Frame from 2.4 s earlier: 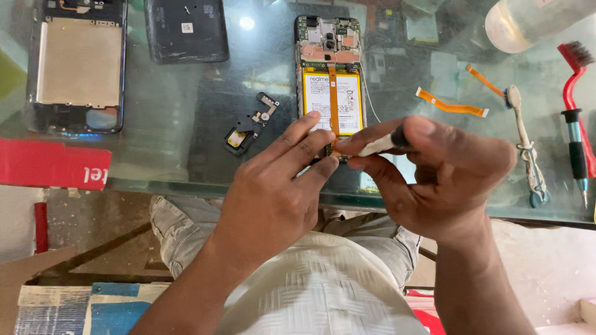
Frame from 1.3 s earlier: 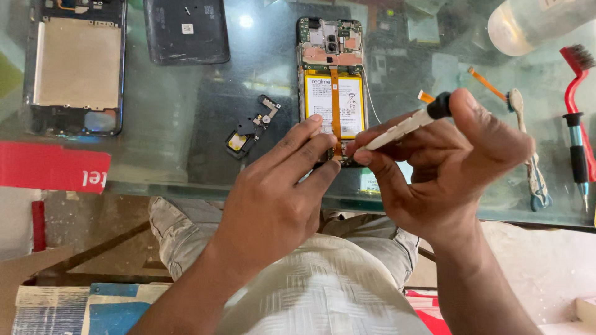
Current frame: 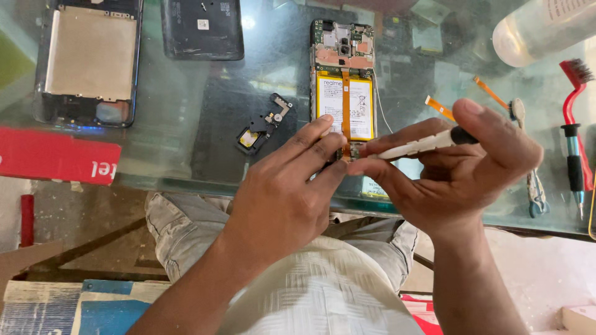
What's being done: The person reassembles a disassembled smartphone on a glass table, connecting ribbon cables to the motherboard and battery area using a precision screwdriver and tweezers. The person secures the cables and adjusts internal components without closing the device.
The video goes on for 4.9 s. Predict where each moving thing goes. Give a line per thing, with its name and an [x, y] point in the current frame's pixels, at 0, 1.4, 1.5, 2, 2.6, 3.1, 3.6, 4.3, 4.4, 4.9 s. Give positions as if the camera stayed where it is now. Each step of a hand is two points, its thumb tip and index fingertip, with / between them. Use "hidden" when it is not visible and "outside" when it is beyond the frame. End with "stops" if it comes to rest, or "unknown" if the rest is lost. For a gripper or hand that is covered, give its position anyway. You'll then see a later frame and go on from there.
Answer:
white precision screwdriver with black cap: [414, 148] [407, 150] [404, 151] [405, 147] [405, 136] [405, 135] [416, 127] [405, 137] [410, 139] [403, 147]
right hand: [364, 161]/[456, 113] [359, 160]/[460, 121] [370, 163]/[459, 122] [385, 152]/[451, 117] [382, 152]/[458, 97] [368, 151]/[455, 110] [373, 148]/[467, 85] [375, 148]/[456, 101] [376, 150]/[457, 110] [373, 149]/[454, 116]

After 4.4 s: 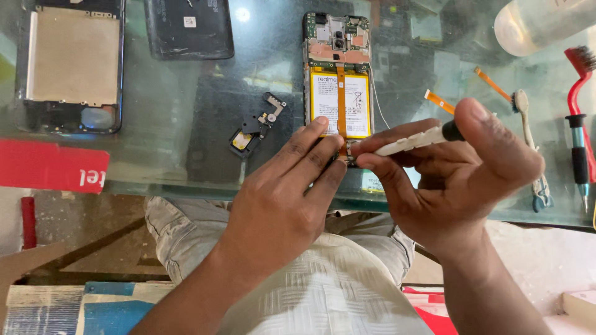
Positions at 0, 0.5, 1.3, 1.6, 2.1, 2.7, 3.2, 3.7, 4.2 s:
white precision screwdriver with black cap: [410, 143] [404, 152] [405, 136] [405, 140] [412, 146] [417, 148] [400, 146] [423, 146] [408, 156]
left hand: [329, 183]/[337, 159] [330, 183]/[337, 161] [322, 191]/[334, 166] [321, 188]/[335, 165] [323, 189]/[337, 165] [322, 188]/[336, 163] [321, 183]/[335, 161] [321, 180]/[331, 158] [321, 176]/[323, 167]
right hand: [375, 153]/[458, 114] [372, 153]/[455, 121] [384, 148]/[457, 92] [374, 150]/[461, 93] [365, 157]/[463, 102] [375, 158]/[463, 101] [369, 159]/[447, 112] [377, 158]/[482, 101] [388, 159]/[459, 120]

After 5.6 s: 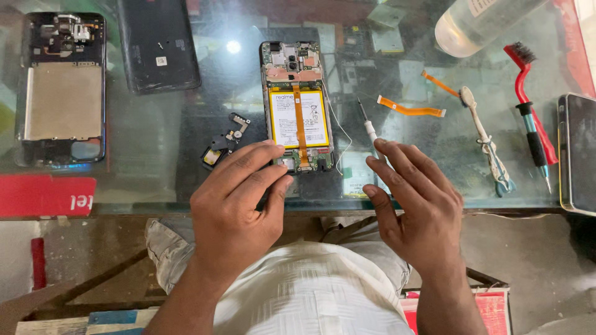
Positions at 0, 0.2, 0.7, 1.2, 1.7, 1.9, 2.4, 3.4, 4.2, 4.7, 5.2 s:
wide bent orange ribbon cable: [411, 111] [411, 111] [404, 111] [417, 91] [352, 148] [324, 143] [293, 126] stops
left hand: [285, 176]/[282, 166] [286, 178]/[281, 167] [287, 183]/[279, 173] [289, 183]/[280, 172] [269, 184]/[260, 159] [268, 145]/[259, 115] [300, 98]/[309, 89] [285, 85]/[290, 83] stops
right hand: [373, 182]/[372, 160] [374, 181]/[378, 161] [438, 120]/[447, 95] [442, 120]/[452, 102] [384, 177]/[393, 175] [356, 167]/[364, 167] [307, 163]/[304, 154] [325, 176]/[302, 153] [314, 177]/[298, 156] [316, 177]/[300, 157] [304, 175]/[300, 157]

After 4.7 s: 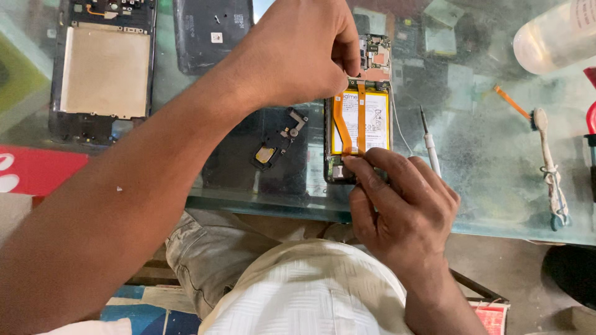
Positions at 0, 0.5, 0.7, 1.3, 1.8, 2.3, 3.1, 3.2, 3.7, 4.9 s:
wide bent orange ribbon cable: [341, 124] [341, 125] [339, 126] [337, 126] [339, 124] [415, 81] [401, 93] [384, 94] [352, 113] [348, 117]
left hand: [336, 75]/[344, 68] [336, 81]/[343, 72] [336, 82]/[343, 74] [334, 83]/[340, 76] [336, 81]/[341, 74] [357, 79]/[353, 61] [398, 85]/[419, 48] [400, 70]/[413, 47] [347, 83]/[360, 60] [349, 68]/[354, 62]
right hand: [362, 184]/[351, 161] [351, 181]/[352, 161] [352, 182]/[351, 162] [349, 180]/[348, 161] [346, 179]/[347, 159] [377, 165]/[390, 157] [389, 122]/[394, 112] [378, 124]/[382, 112] [361, 168]/[359, 149] [352, 166]/[352, 156]

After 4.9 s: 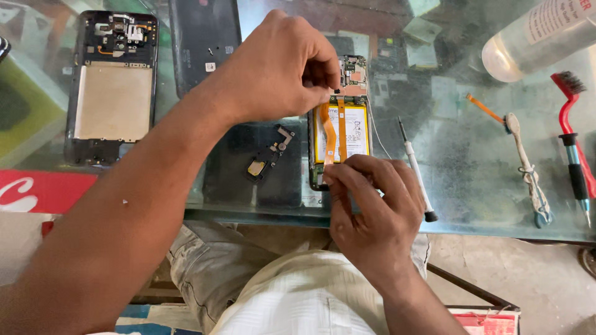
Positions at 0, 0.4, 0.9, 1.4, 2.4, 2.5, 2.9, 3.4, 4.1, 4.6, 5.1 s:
left hand: [329, 87]/[333, 82] [327, 90]/[331, 84] [329, 88]/[330, 81] [328, 85]/[330, 80] [325, 83]/[327, 79] [350, 83]/[329, 71] [324, 96]/[321, 84] [336, 93]/[319, 82] [320, 95]/[323, 83] stops
right hand: [336, 177]/[334, 168] [338, 177]/[334, 165] [343, 180]/[337, 165] [349, 176]/[344, 162] [349, 175]/[344, 162] [351, 177]/[344, 162] [354, 177]/[350, 162] [350, 178]/[345, 163] [337, 176]/[333, 165] [333, 178]/[330, 168] [337, 186]/[328, 167]

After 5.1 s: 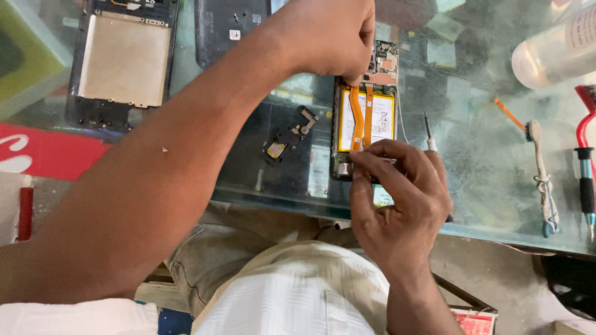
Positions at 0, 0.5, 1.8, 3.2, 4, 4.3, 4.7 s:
wide bent orange ribbon cable: [359, 119] [363, 116] [401, 114] [393, 125] [393, 126] [393, 128] [402, 120]
left hand: [347, 80]/[354, 66] [351, 82]/[356, 71] [394, 75]/[407, 74] [377, 81]/[385, 83] [373, 83]/[382, 84] [374, 84]/[382, 84] [378, 85]/[388, 80]
right hand: [363, 175]/[358, 154] [366, 165]/[364, 150] [419, 162]/[417, 154] [416, 181]/[402, 163] [413, 183]/[398, 165] [410, 177]/[397, 167] [409, 174]/[398, 158]

